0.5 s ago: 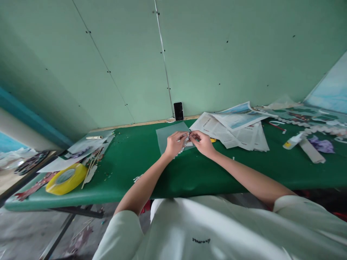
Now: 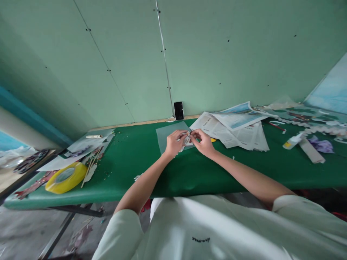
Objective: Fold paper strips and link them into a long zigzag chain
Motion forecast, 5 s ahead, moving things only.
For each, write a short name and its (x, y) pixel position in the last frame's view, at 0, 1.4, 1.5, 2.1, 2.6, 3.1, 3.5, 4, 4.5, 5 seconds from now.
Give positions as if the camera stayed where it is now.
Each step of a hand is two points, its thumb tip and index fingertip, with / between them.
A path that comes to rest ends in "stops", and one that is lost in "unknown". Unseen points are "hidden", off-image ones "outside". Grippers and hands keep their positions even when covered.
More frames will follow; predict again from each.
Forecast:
zigzag folded paper chain: (179, 152) (178, 155) (177, 156) (177, 155) (178, 155) (178, 155) (178, 156) (183, 147) (183, 148) (187, 140)
left hand: (187, 135)/(188, 133) (189, 135)/(187, 137) (189, 135)/(187, 137) (189, 136)/(187, 135) (188, 137)/(190, 134) (190, 136)/(187, 136) (190, 137)/(187, 139) (189, 140)/(187, 142) stops

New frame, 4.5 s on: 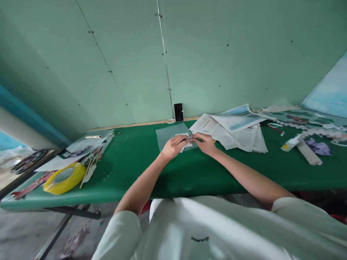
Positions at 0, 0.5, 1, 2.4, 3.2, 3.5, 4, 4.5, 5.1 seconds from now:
zigzag folded paper chain: (183, 149) (187, 141) (187, 142) (172, 159) (171, 157) (169, 160) stops
left hand: (188, 144)/(190, 144) (188, 143)/(189, 145) (188, 143)/(189, 144) (190, 138)/(186, 139) (187, 136)/(183, 139) (188, 137)/(186, 137) (187, 139)/(188, 140) stops
right hand: (192, 139)/(191, 142) (194, 139)/(192, 140) (194, 141)/(192, 141) (191, 144)/(191, 137) (191, 142)/(191, 136) (191, 143)/(189, 139) (189, 146)/(188, 142) stops

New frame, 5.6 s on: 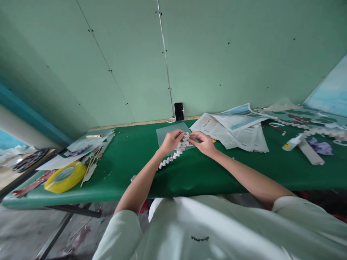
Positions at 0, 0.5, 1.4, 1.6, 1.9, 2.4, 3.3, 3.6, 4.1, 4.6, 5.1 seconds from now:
zigzag folded paper chain: (169, 160) (169, 163) (169, 164) (169, 163) (168, 159) (171, 155) (166, 156) (165, 156) (145, 163) (140, 162) (141, 161)
left hand: (185, 134)/(185, 136) (188, 137)/(183, 139) (190, 139)/(184, 140) (189, 139)/(185, 138) (191, 138)/(187, 135) (190, 140)/(189, 140) (189, 141)/(185, 143) (189, 141)/(183, 143) (183, 143)/(180, 143) (166, 135)/(168, 132) (183, 150)/(184, 144)
right hand: (189, 141)/(189, 137) (191, 138)/(192, 136) (192, 140)/(189, 136) (191, 140)/(189, 137) (191, 141)/(189, 139) (189, 140)/(190, 139) (188, 138)/(192, 143) (188, 138)/(193, 143) (191, 135)/(197, 143) (187, 145)/(190, 149) (186, 146)/(193, 149)

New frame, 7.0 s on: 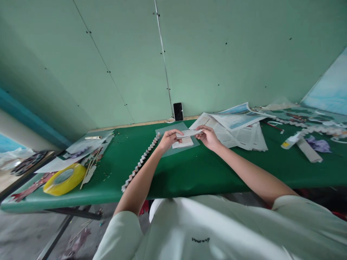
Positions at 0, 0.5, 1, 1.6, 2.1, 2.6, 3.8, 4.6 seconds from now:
left hand: (180, 134)/(183, 135) (178, 133)/(184, 129) (184, 133)/(184, 136) (186, 137)/(184, 137) (186, 138)/(185, 137) (185, 137)/(185, 137) (182, 135)/(182, 137) (181, 135)/(183, 136)
right hand: (198, 128)/(196, 130) (193, 131)/(193, 127) (192, 133)/(192, 129) (193, 131)/(195, 135) (193, 131)/(197, 138) (193, 131)/(196, 139) (197, 130)/(195, 134) (199, 129)/(197, 131)

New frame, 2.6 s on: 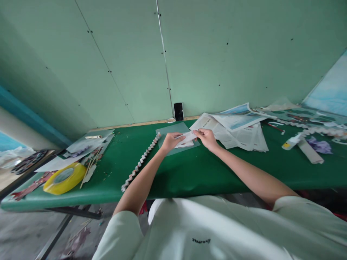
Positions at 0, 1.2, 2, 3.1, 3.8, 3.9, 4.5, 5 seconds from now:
left hand: (186, 137)/(185, 137) (182, 135)/(182, 137) (182, 135)/(184, 136) (189, 140)/(188, 145) (192, 139)/(190, 147) (192, 139)/(190, 147) (191, 139)/(189, 146) (193, 148)/(194, 148)
right hand: (193, 131)/(196, 139) (197, 130)/(195, 134) (199, 129)/(197, 131) (193, 134)/(193, 130) (188, 137)/(188, 142) (188, 137)/(190, 145) (197, 129)/(198, 138) (190, 139)/(184, 134)

